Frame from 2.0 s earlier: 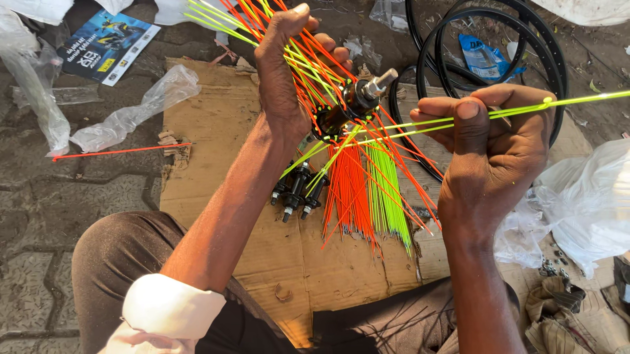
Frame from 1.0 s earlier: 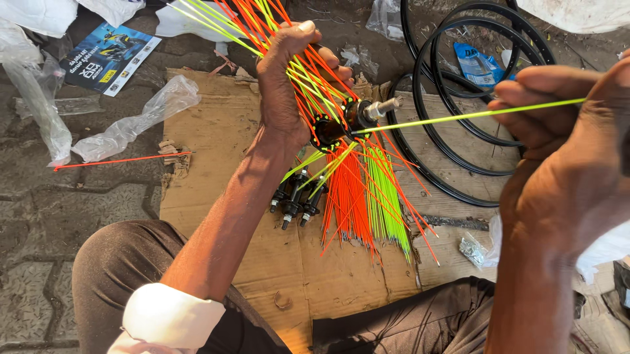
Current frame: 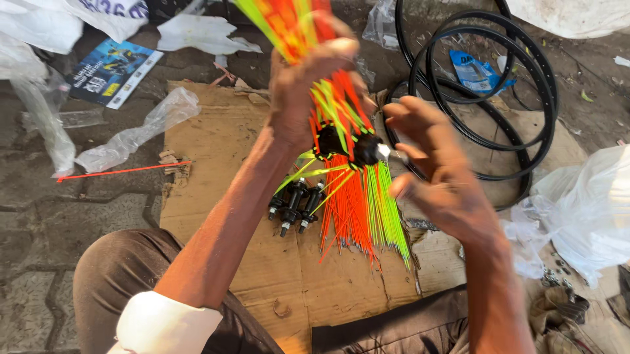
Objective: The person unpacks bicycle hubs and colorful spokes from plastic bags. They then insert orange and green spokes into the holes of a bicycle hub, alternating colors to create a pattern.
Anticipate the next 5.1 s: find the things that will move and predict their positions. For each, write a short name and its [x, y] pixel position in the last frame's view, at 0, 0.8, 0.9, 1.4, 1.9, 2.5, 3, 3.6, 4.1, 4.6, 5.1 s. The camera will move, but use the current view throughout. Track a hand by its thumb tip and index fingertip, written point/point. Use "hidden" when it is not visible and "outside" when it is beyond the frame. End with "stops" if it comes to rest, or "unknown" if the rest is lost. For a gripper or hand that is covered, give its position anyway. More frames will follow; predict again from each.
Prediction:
black hub laced with orange and green spokes: [348, 146] [385, 101] [379, 98] [391, 101] [413, 119] [250, 117] [227, 144] [211, 147] stops
single orange spoke: [123, 171] [123, 171] [123, 171] [123, 171] [123, 171] [123, 171] [123, 171] [146, 168] [31, 168] [332, 232] [367, 226]
left hand: [341, 46]/[349, 34] outside outside outside outside [275, 45]/[269, 43] [243, 111]/[222, 90] [141, 161]/[140, 146] [116, 129]/[114, 122] [334, 181]/[331, 182] [292, 169]/[283, 174]
right hand: [396, 186]/[406, 108] [419, 135]/[365, 118] [407, 130]/[367, 116] [420, 135]/[419, 108] [474, 172]/[432, 101] [232, 225]/[228, 224] [205, 241]/[214, 239] [320, 241]/[317, 242] [352, 233]/[347, 233] [332, 235]/[321, 229] [363, 214]/[361, 205]

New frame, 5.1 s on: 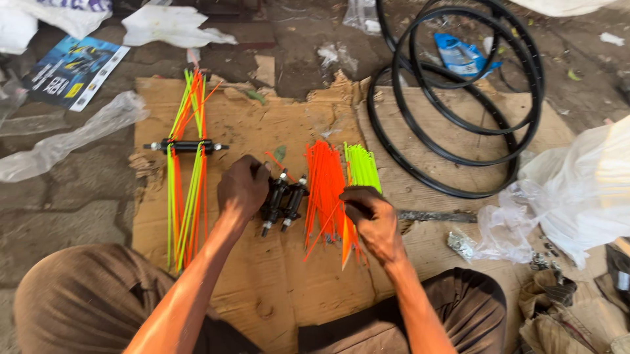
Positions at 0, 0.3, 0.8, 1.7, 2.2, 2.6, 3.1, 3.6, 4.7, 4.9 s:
black bicycle hub: [276, 202] [276, 202] [275, 202] [276, 201] [279, 193] [286, 86] [298, 81] [302, 99] [308, 111] [314, 118]
bunch of orange spokes: hidden hidden hidden [337, 201] [378, 168] [390, 199] [383, 216] [464, 125] [476, 64] [474, 60]
left hand: [271, 165]/[263, 171] [273, 172]/[265, 174] [280, 191]/[253, 175] [262, 173]/[249, 173] [289, 196]/[271, 196] [288, 87]/[293, 89] [297, 88]/[303, 64] [303, 111]/[309, 90] [306, 117]/[316, 105] [312, 123]/[320, 108]
right hand: [346, 208]/[344, 198] [339, 200]/[335, 190] [385, 225]/[375, 224] [328, 186]/[341, 178] [370, 172]/[372, 164] [368, 197]/[370, 186] [356, 209]/[353, 205] [423, 134]/[421, 120] [459, 45]/[489, 47] [466, 49]/[494, 30]

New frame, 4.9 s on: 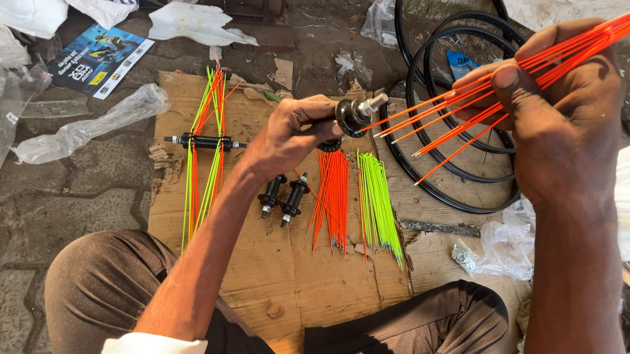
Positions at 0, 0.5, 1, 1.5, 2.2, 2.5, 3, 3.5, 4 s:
bunch of orange spokes: [512, 84] [459, 93] [528, 82] [516, 85] [529, 78] [469, 96] [521, 84] [442, 119] [518, 79]
left hand: [343, 130]/[351, 116] [349, 134]/[360, 120] [343, 119]/[358, 106] [348, 128]/[360, 120] [348, 126]/[365, 115] [351, 133]/[360, 125] [350, 133]/[348, 114] [349, 130]/[348, 112] [350, 127]/[342, 108]
right hand: [505, 73]/[533, 59] [464, 122]/[449, 104] [510, 61]/[526, 52] [484, 72]/[494, 59] [499, 60]/[501, 52] [454, 119]/[447, 103] [493, 57]/[509, 53] [422, 123]/[422, 114] [492, 62]/[526, 44]

